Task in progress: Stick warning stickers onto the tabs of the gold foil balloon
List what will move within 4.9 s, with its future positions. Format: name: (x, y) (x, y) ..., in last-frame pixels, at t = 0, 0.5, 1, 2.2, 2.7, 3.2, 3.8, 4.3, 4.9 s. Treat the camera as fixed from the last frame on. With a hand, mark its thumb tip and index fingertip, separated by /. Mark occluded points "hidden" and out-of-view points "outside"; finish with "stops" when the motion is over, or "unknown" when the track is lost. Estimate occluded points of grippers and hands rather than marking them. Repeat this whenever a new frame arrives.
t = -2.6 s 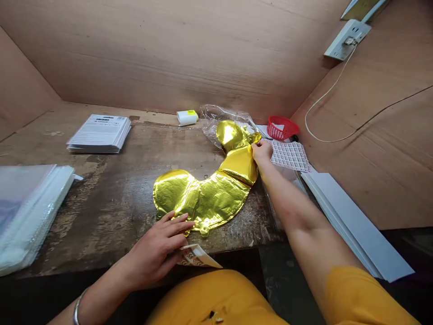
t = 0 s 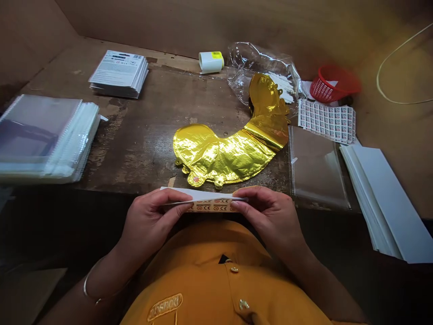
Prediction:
warning sticker sheet: (206, 201) (203, 210) (202, 205) (205, 211) (203, 210) (200, 209) (195, 210) (194, 211) (177, 191)
left hand: (190, 202)/(190, 201) (188, 199)/(184, 200) (186, 196)/(178, 198) (211, 201)/(206, 206) (208, 200)/(207, 204) (209, 198)/(205, 204) (210, 197)/(205, 203) (205, 197)/(201, 203) (190, 192)/(192, 196)
right hand: (233, 202)/(232, 198) (229, 204)/(228, 202) (235, 192)/(231, 200) (221, 200)/(218, 205) (219, 194)/(217, 192) (219, 197)/(215, 202) (217, 196)/(210, 194) (223, 188)/(219, 188) (204, 164)/(206, 170)

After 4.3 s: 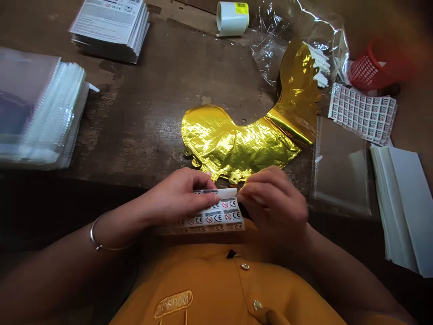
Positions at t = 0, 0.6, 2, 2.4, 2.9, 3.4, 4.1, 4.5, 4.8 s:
warning sticker sheet: (206, 214) (186, 187) (193, 197) (201, 197) (206, 197) (205, 196) (211, 200) (192, 219) (188, 222)
gold foil balloon: (237, 147) (237, 147) (236, 145) (236, 139) (242, 141) (299, 99) stops
left hand: (221, 199)/(214, 204) (201, 190)/(202, 194) (195, 193)/(196, 196) (201, 188)/(196, 190) (212, 188)/(205, 192) (211, 186)/(208, 192) (208, 193)/(207, 194) (214, 198)/(209, 202) (215, 198)/(208, 201)
right hand: (246, 193)/(243, 195) (219, 158)/(221, 165) (217, 178)/(209, 175) (223, 155)/(226, 167) (228, 170)/(218, 161) (334, 78)/(327, 88) (224, 194)/(225, 200) (218, 193)/(214, 189) (221, 197)/(214, 195)

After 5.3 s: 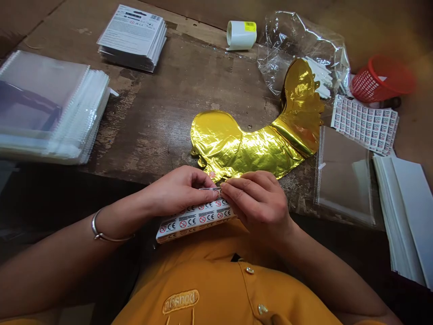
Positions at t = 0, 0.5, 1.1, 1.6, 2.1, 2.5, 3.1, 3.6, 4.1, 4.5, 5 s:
warning sticker sheet: (196, 218) (199, 218) (212, 197) (213, 198) (212, 198) (213, 198) (212, 200) (212, 202) (215, 202) (227, 198) (213, 203)
gold foil balloon: (244, 151) (244, 151) (244, 151) (244, 151) (244, 151) (240, 143) (242, 142) (244, 146) (299, 111) stops
left hand: (223, 194)/(215, 201) (218, 204)/(217, 202) (202, 194)/(204, 198) (203, 194)/(206, 198) (206, 193)/(207, 198) (206, 193)/(209, 196) (200, 189)/(199, 194) (214, 188)/(210, 192) (212, 188)/(208, 194) (216, 189)/(217, 194) (217, 195)/(212, 201)
right hand: (227, 194)/(222, 188) (228, 193)/(227, 199) (228, 159)/(228, 163) (223, 161)/(224, 165) (222, 163)/(222, 167) (234, 158)/(228, 153) (225, 162)/(231, 172) (233, 174)/(223, 159) (332, 98)/(330, 100) (235, 189)/(231, 178) (236, 192)/(234, 182)

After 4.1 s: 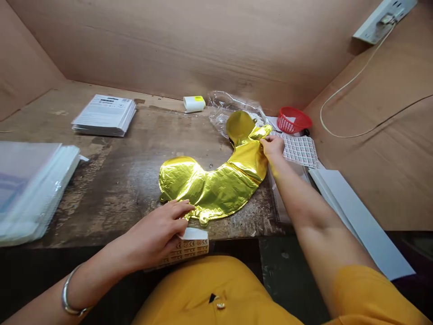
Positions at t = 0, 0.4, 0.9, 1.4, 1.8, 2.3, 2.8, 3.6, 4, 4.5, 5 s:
warning sticker sheet: (186, 246) (193, 240) (181, 249) (175, 255) (172, 259) (175, 259) (184, 254) (183, 255) (185, 252) (183, 248) (190, 245)
gold foil balloon: (206, 190) (206, 190) (206, 190) (206, 190) (206, 190) (206, 190) (206, 190) (206, 190) (201, 185) stops
left hand: (181, 232)/(179, 239) (183, 233)/(184, 238) (182, 240)/(180, 247) (185, 242)/(182, 249) (183, 245)/(182, 249) (177, 247)/(180, 249) (167, 238)/(176, 240) (167, 238)/(175, 241) (170, 235)/(178, 236) (168, 235)/(167, 237) (183, 232)/(180, 236)
right hand: (263, 138)/(263, 139) (198, 229)/(194, 219) (200, 232)/(198, 222) (192, 235)/(188, 235) (194, 242)/(187, 241) (195, 239)/(191, 243) (191, 202)/(192, 206) (189, 205)/(191, 209) (201, 198)/(195, 193) (190, 207)/(191, 211) (192, 199)/(195, 198)

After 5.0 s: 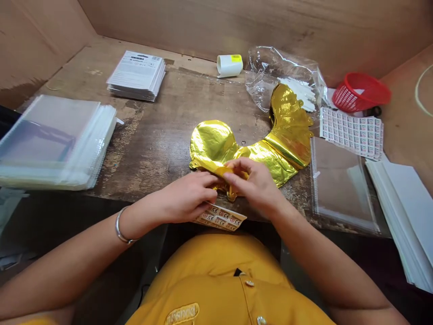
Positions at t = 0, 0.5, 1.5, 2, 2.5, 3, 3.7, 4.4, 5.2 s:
warning sticker sheet: (220, 218) (222, 218) (220, 214) (214, 217) (212, 216) (209, 213) (207, 212) (215, 212) (215, 213)
gold foil balloon: (235, 157) (279, 112) (289, 123) stops
left hand: (213, 204)/(209, 207) (211, 203)/(208, 207) (215, 207)/(210, 203) (219, 205)/(213, 208) (213, 198)/(211, 211) (209, 194)/(209, 204) (207, 193)/(207, 205) (218, 208)/(215, 208) (217, 207)/(216, 210)
right hand: (226, 174)/(228, 173) (292, 119)/(292, 120) (239, 206)/(240, 211) (224, 204)/(219, 201) (225, 210)/(216, 206) (221, 208)/(215, 201) (220, 207)/(213, 200) (222, 201)/(224, 206) (219, 202)/(221, 208)

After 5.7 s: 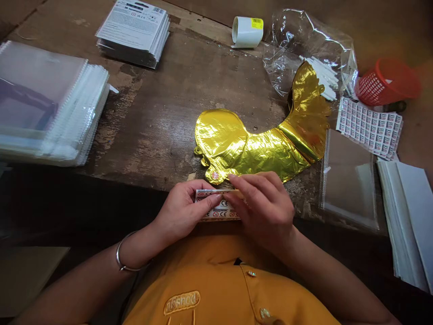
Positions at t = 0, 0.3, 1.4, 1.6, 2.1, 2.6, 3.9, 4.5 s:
warning sticker sheet: (221, 205) (219, 205) (233, 199) (232, 199) (232, 199) (232, 199) (239, 203) (240, 206)
gold foil balloon: (248, 150) (248, 150) (248, 150) (248, 150) (248, 150) (248, 150) (254, 143) (255, 140)
left hand: (225, 195)/(219, 200) (225, 198)/(219, 199) (209, 198)/(213, 201) (208, 198)/(213, 202) (209, 198)/(214, 202) (209, 198)/(214, 201) (217, 198)/(217, 201) (218, 200)/(220, 201)
right hand: (231, 194)/(226, 180) (231, 196)/(226, 193) (228, 158)/(231, 166) (223, 160)/(227, 166) (222, 163)/(227, 170) (220, 164)/(225, 171) (236, 155)/(242, 168) (239, 140)/(247, 157)

